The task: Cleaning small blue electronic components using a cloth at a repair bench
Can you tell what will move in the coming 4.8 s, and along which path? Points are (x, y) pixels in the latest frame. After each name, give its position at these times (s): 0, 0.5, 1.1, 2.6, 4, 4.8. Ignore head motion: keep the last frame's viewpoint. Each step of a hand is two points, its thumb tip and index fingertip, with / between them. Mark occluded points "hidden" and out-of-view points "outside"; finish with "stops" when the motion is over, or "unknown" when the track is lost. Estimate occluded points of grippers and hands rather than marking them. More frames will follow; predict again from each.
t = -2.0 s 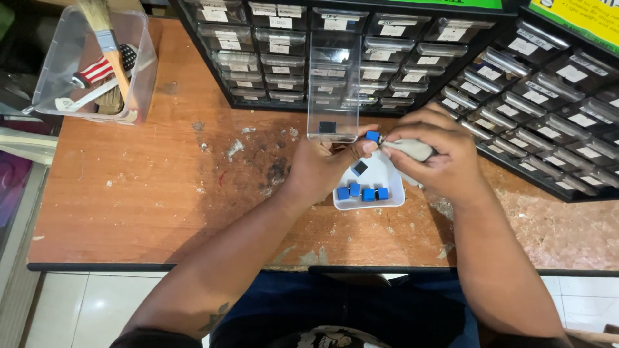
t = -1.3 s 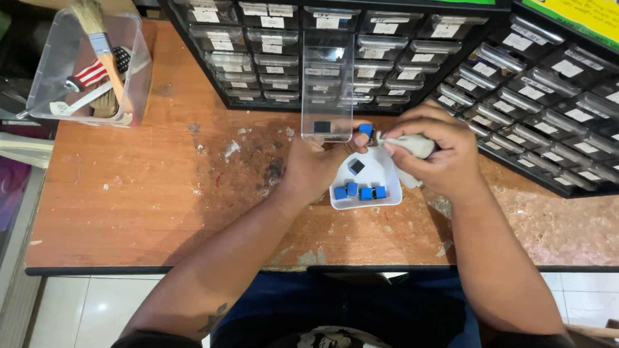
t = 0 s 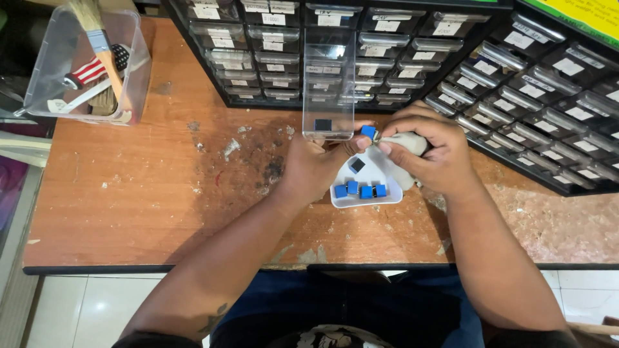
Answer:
off-white cleaning cloth: (407, 146) (408, 145) (404, 145) (410, 153) (393, 154) (395, 149)
small blue cube relay: (368, 132) (369, 130) (365, 132) (369, 148) (360, 148) (362, 143)
left hand: (364, 139)/(363, 123) (364, 142)/(362, 128) (364, 136)/(362, 121) (374, 155)/(376, 133) (373, 143)/(366, 133) (369, 147)/(356, 145)
right hand: (379, 144)/(382, 138) (382, 146)/(384, 136) (377, 144)/(380, 136) (385, 158)/(385, 152) (367, 157)/(369, 150) (372, 151)/(372, 141)

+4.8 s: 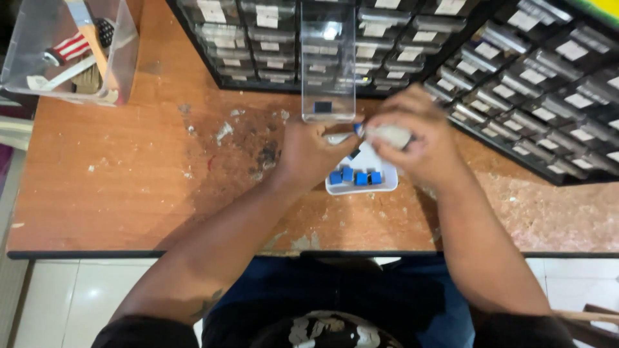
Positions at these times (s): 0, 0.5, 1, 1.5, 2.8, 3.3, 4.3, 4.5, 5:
off-white cleaning cloth: (392, 135) (402, 131) (398, 131) (404, 125) (378, 66) (424, 120) (422, 118) (425, 119) (416, 120)
small blue cube relay: (359, 129) (361, 114) (360, 114) (364, 112) (310, 88) stops
small blue cube relay: (354, 153) (354, 153) (354, 153) (354, 153) (354, 153) (354, 153) (347, 137) (364, 149) (368, 117)
left hand: (366, 133)/(353, 130) (364, 125)/(352, 106) (362, 128)/(351, 109) (360, 119)/(356, 104) (361, 140)/(367, 129) (349, 130)/(329, 130) (338, 150)/(337, 146) (358, 156)/(364, 148) (360, 130)/(358, 110)
right hand: (368, 137)/(369, 126) (374, 127)/(375, 119) (371, 127)/(372, 119) (383, 116)/(385, 107) (341, 88)/(340, 46) (394, 121)/(396, 105) (391, 117)/(393, 99) (392, 115)/(396, 98) (402, 115)/(419, 98)

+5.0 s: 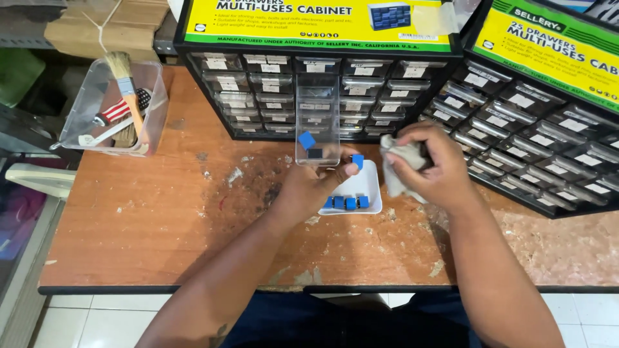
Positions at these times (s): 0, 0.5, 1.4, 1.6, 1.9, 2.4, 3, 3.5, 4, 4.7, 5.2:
off-white cleaning cloth: (402, 162) (396, 167) (392, 182) (394, 194) (392, 196) (396, 190) (390, 194) (396, 193) (395, 188) (383, 192) (385, 196)
left hand: (352, 173)/(351, 156) (356, 176)/(355, 162) (355, 179)/(356, 161) (351, 166)/(350, 148) (352, 169)/(350, 153) (357, 170)/(357, 153) (362, 177)/(358, 140) (360, 179)/(357, 142) (358, 173)/(359, 155) (360, 169)/(366, 152) (359, 167)/(364, 150)
right hand: (390, 158)/(403, 143) (383, 160)/(381, 152) (379, 167)/(378, 160) (374, 180)/(372, 172) (370, 183)/(370, 176) (384, 173)/(386, 164) (374, 169)/(374, 163) (378, 169)/(380, 162) (379, 159)/(383, 153) (368, 174)/(373, 155) (364, 172)/(376, 167)

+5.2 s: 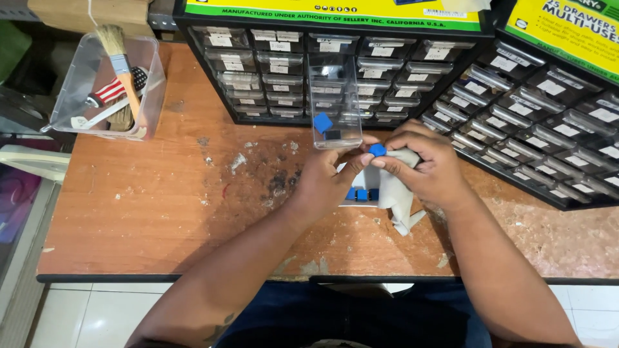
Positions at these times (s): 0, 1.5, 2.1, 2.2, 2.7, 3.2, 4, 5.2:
left hand: (369, 155)/(376, 137) (366, 162)/(362, 148) (371, 167)/(367, 151) (368, 161)/(364, 149) (368, 162)/(366, 147) (376, 169)/(372, 151) (375, 167)/(372, 152) (369, 160)/(367, 143)
right hand: (373, 160)/(386, 155) (398, 156)/(398, 148) (383, 161)/(385, 153) (388, 166)/(388, 160) (396, 162)/(399, 154) (387, 163)/(389, 154) (382, 154)/(386, 147) (400, 151)/(403, 143)

